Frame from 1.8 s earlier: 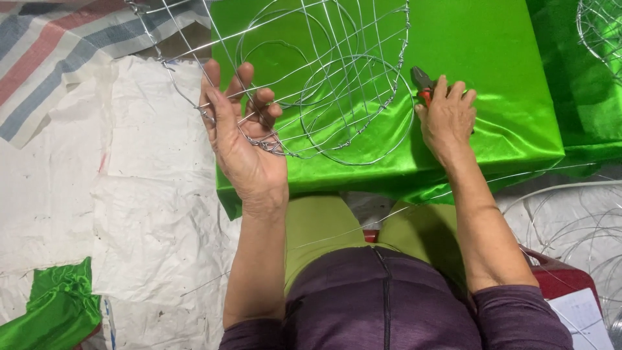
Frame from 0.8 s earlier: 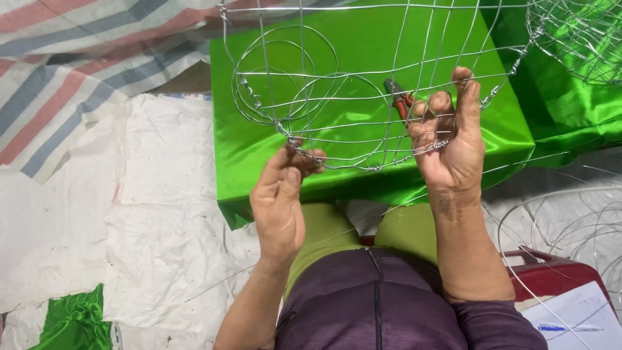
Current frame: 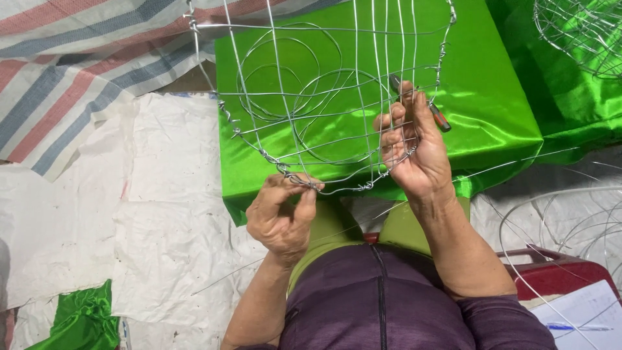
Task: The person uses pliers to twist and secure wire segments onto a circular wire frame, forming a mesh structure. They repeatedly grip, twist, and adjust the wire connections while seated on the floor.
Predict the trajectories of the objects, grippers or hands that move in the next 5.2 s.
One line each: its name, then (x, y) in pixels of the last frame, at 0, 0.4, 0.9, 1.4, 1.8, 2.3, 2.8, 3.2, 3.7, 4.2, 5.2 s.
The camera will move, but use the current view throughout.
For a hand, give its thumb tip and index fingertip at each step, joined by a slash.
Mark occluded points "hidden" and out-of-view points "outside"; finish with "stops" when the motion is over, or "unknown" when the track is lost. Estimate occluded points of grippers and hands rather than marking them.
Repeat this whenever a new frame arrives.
red and black pliers: (416, 99) (416, 99) (416, 99) (416, 99) (416, 99) (416, 99) (416, 99) (405, 96) (423, 91) (389, 128) (364, 151)
wire mesh frame: (321, 68) (312, 77) (306, 78) (332, 72) (327, 81) (332, 83) (283, 75) (276, 82) (332, 67) (340, 80) (341, 94)
left hand: (313, 189)/(305, 189) (306, 199)/(296, 203) (304, 199)/(293, 188) (301, 192)/(293, 184) (306, 203)/(292, 191) (310, 201)/(293, 187) (271, 151)/(261, 148) (253, 87)/(251, 83) (289, 82)/(294, 85) (305, 102)/(303, 107) (309, 127)/(309, 135)
right hand: (422, 99)/(404, 86) (414, 106)/(402, 92) (402, 111)/(391, 97) (439, 105)/(425, 86) (443, 111)/(431, 91) (451, 113)/(439, 92) (361, 119)/(347, 109) (403, 114)/(414, 100) (423, 105)/(432, 91) (406, 169)/(410, 161) (375, 183)/(377, 176)

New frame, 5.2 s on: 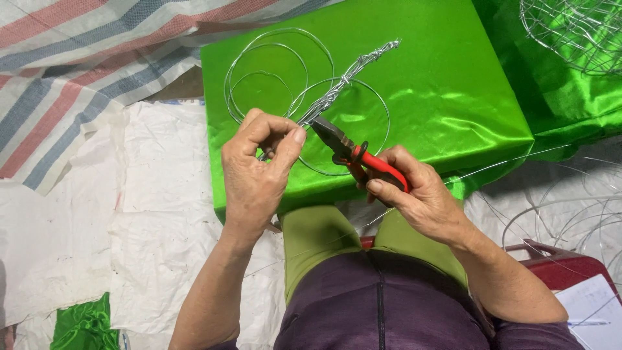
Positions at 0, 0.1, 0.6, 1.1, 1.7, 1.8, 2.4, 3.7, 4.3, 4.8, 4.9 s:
red and black pliers: (355, 157) (352, 159) (346, 166) (349, 170) (361, 158) (363, 155) (358, 123) (346, 130) (353, 151) stops
wire mesh frame: (330, 97) (330, 95) (325, 94) (327, 94) (356, 96) (354, 97) (342, 94) (232, 81) (197, 79) (192, 86) (181, 93)
left hand: (300, 132)/(299, 140) (300, 133)/(298, 144) (302, 138)/(292, 154) (299, 146)/(288, 162) (284, 132)/(278, 105) (272, 122)/(289, 110) (301, 135)/(325, 131) (280, 129)/(279, 136) (276, 141)/(264, 139) (269, 142)/(255, 141) (262, 136)/(246, 135)
right hand: (370, 185)/(372, 177) (369, 187)/(367, 176) (364, 193)/(357, 183) (364, 196)/(361, 179) (369, 185)/(367, 168) (369, 180)/(370, 170) (359, 154)/(364, 142) (358, 163)/(350, 147) (384, 168)/(364, 167) (371, 174)/(357, 169) (371, 178)/(363, 168)

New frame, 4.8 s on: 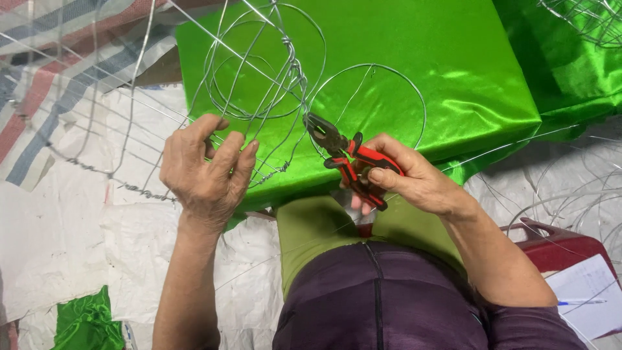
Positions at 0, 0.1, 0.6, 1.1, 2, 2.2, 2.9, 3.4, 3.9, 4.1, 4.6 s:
red and black pliers: (346, 156) (348, 155) (352, 151) (351, 153) (361, 154) (367, 149) (338, 154) (339, 150) (329, 151) (329, 152) (336, 180)
wire mesh frame: (160, 83) (149, 92) (141, 116) (159, 119) (163, 104) (149, 104) (195, 100) (196, 102) (213, 99) (206, 99) (229, 94)
left hand: (255, 143)/(240, 140) (247, 136)/(229, 135) (234, 136)/(230, 154) (267, 150)/(248, 156) (241, 142)/(237, 148) (238, 135)/(218, 149) (247, 146)/(240, 150) (245, 146)/(242, 151) (259, 144)/(255, 153) (257, 144)/(256, 155) (254, 151)/(259, 163)
right hand: (369, 174)/(354, 167) (369, 177)/(360, 165) (374, 171)/(377, 165) (373, 174)/(377, 168) (383, 174)/(386, 170) (384, 173)/(383, 166) (357, 182)/(356, 172) (355, 180)/(354, 169) (337, 186)/(333, 174) (345, 186)/(339, 178) (354, 198)/(338, 193)

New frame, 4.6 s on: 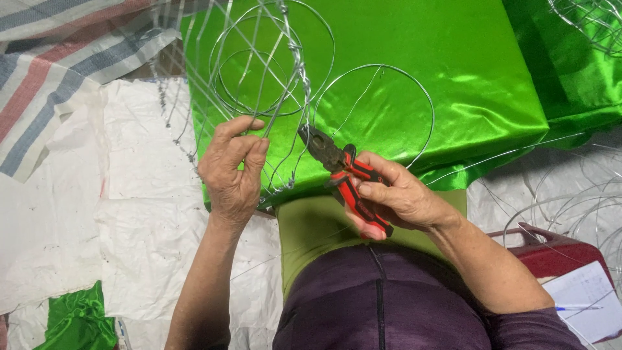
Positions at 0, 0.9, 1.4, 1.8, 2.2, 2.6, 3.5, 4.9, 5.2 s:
red and black pliers: (343, 169) (337, 154) (338, 183) (340, 181) (347, 182) (339, 188) (345, 159) (335, 177) (332, 167)
wire mesh frame: (238, 78) (251, 83) (262, 80) (264, 80) (272, 83) (260, 80) (233, 85) (212, 82) (204, 90)
left hand: (262, 137)/(265, 150) (250, 140)/(260, 157) (259, 147)/(264, 160) (255, 150)/(260, 163) (262, 152)/(265, 166) (264, 153)/(270, 164) (240, 154)/(246, 169) (258, 155)/(261, 168) (246, 150)/(252, 166)
right hand: (362, 188)/(345, 183) (354, 187)/(348, 182) (368, 206)/(355, 204) (371, 202)/(360, 200) (376, 200)/(363, 200) (368, 197)/(348, 200) (361, 185)/(356, 180) (354, 199)/(335, 176) (345, 195)/(338, 187)

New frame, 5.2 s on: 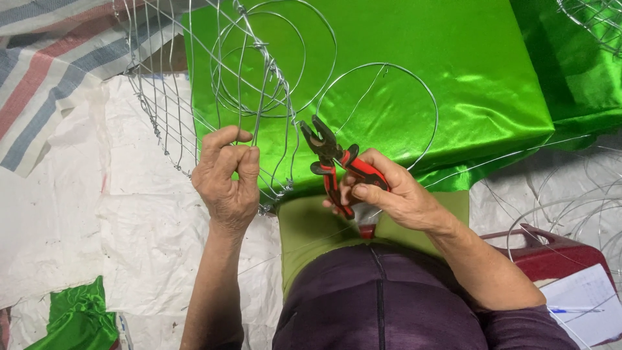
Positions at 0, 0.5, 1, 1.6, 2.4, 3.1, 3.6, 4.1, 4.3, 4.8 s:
red and black pliers: (336, 162) (337, 163) (335, 167) (329, 169) (340, 179) (339, 190) (355, 165) (378, 109) (381, 104) (367, 110)
wire mesh frame: (209, 83) (209, 82) (182, 82) (177, 82) (190, 79) (265, 80) (226, 75) (224, 99) (252, 128) (276, 140)
left hand: (251, 144)/(256, 161) (257, 144)/(259, 160) (257, 149)/(259, 158) (257, 150)/(259, 159) (256, 158)/(255, 163) (265, 153)/(273, 166) (255, 142)/(260, 156) (320, 135)/(310, 125) (334, 125)/(327, 118) (334, 233)/(319, 194)
right hand: (349, 191)/(342, 183) (349, 191)/(343, 186) (336, 206)/(332, 180) (337, 199)/(328, 177) (350, 208)/(344, 198) (360, 207)/(326, 186) (373, 192)/(354, 172) (376, 147)/(368, 114) (383, 139)/(377, 112) (366, 141)/(364, 116)

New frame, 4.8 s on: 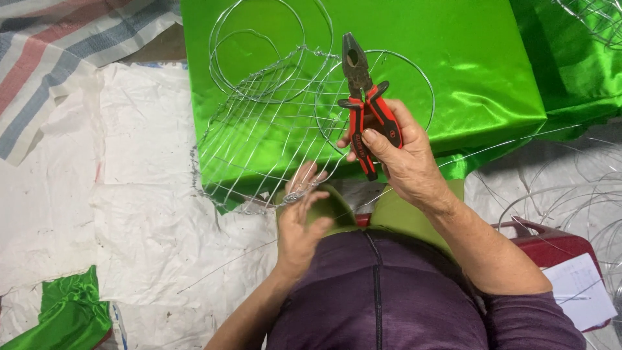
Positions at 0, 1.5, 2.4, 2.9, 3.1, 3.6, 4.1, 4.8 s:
red and black pliers: (363, 100) (406, 174) (356, 205) (356, 216) (354, 226) (357, 244) (376, 163) (356, 87)
wire mesh frame: (272, 131) (243, 104) (184, 112) (194, 113) (200, 108) (256, 97) (196, 76) (269, 90)
left hand: (329, 225)/(315, 187) (324, 186)/(322, 164) (297, 187)/(292, 164) (292, 204)/(291, 178) (287, 212)/(291, 188) (300, 213)/(306, 199) (278, 156)/(274, 137) (285, 167)/(301, 172)
right hand: (362, 131)/(360, 107) (425, 220)/(413, 198) (383, 220)/(362, 220) (376, 225)/(349, 221) (365, 235)/(350, 239) (360, 267)/(360, 267) (371, 196)/(364, 176) (328, 128)/(337, 102)

